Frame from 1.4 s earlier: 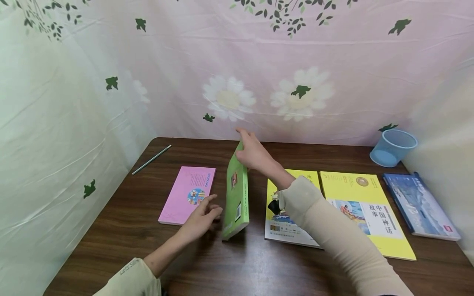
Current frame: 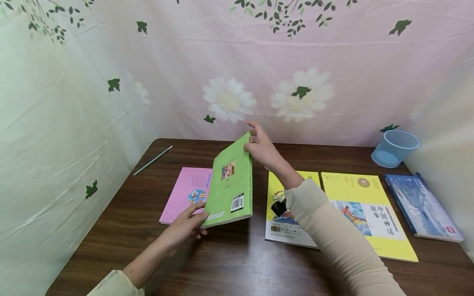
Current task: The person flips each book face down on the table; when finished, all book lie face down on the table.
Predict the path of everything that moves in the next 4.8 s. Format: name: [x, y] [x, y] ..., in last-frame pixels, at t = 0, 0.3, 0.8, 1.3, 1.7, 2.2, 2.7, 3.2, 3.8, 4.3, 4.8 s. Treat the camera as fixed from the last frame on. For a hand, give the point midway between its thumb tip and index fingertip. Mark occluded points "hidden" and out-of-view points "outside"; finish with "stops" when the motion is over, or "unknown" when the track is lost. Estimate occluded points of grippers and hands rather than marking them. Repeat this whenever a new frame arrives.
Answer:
green book: [230, 183] [228, 183] [226, 186] [227, 190] [229, 194] [230, 197] [232, 197] [234, 197] stops
left hand: [209, 210] [206, 209] [202, 208] [202, 211] [205, 215] [205, 216] [207, 218] [213, 221] stops
right hand: [250, 132] [252, 136] [251, 145] [249, 153] [249, 159] [249, 162] [251, 162] [252, 163] [253, 163] [257, 163] [258, 163]

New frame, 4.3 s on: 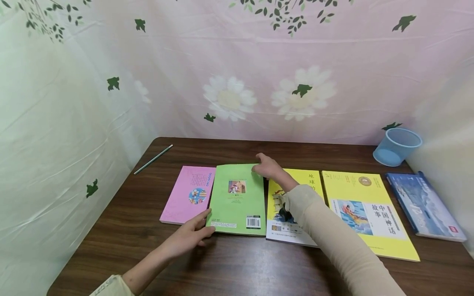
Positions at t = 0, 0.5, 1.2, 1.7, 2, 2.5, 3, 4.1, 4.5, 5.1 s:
left hand: [215, 220] [213, 221] [210, 231] [208, 230] [208, 230] [207, 230] [214, 235] [265, 229] [270, 227] [269, 227]
right hand: [257, 162] [259, 162] [259, 164] [260, 163] [258, 163] [257, 163] [262, 162] [304, 172] [309, 174] [310, 175]

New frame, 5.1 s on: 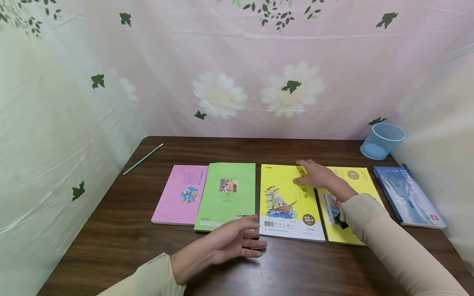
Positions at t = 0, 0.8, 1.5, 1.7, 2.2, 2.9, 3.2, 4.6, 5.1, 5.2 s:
left hand: [262, 223] [269, 227] [263, 225] [263, 226] [263, 218] [269, 212] [271, 213] [268, 207] stops
right hand: [300, 171] [300, 172] [300, 172] [300, 172] [300, 171] [300, 170] [300, 170] [261, 156] [264, 156] [265, 156]

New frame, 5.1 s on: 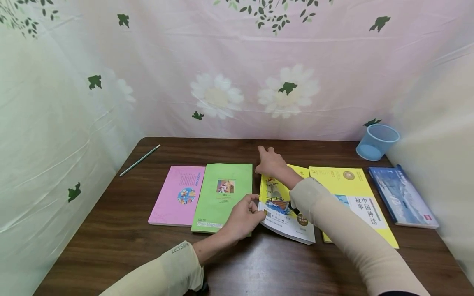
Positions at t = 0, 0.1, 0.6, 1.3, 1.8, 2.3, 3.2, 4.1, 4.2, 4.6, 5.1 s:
yellow book with sailing ship cover: [285, 201] [285, 202] [287, 201] [288, 201] [292, 196] [295, 190] [287, 183] [286, 179] [286, 179] [287, 180] [288, 184]
left hand: [265, 207] [266, 206] [268, 207] [271, 203] [272, 206] [273, 208] [275, 211] [281, 212] [279, 214] [271, 211] [267, 210]
right hand: [261, 157] [262, 157] [263, 156] [267, 151] [275, 144] [285, 136] [296, 130] [297, 124] [299, 123] [302, 127] [303, 135]

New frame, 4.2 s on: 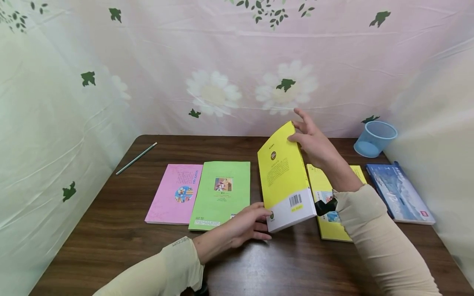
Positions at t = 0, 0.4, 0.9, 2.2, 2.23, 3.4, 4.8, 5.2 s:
yellow book with sailing ship cover: [284, 178] [286, 178] [286, 182] [284, 189] [284, 189] [283, 195] stops
left hand: [277, 212] [269, 209] [265, 208] [261, 205] [261, 205] [259, 208] [259, 215] [260, 216]
right hand: [298, 121] [301, 124] [301, 133] [302, 145] [302, 146] [302, 154] [301, 159] [302, 159]

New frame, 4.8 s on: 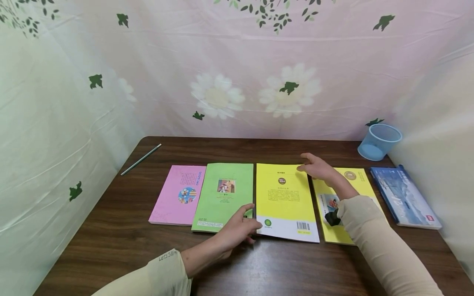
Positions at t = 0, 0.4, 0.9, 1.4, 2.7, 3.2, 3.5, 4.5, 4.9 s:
left hand: [261, 217] [263, 217] [267, 221] [271, 226] [276, 240] [272, 240] [272, 240] [298, 233] [313, 233]
right hand: [304, 161] [305, 162] [304, 163] [304, 164] [305, 166] [303, 165] [302, 166] [337, 163] [357, 167]

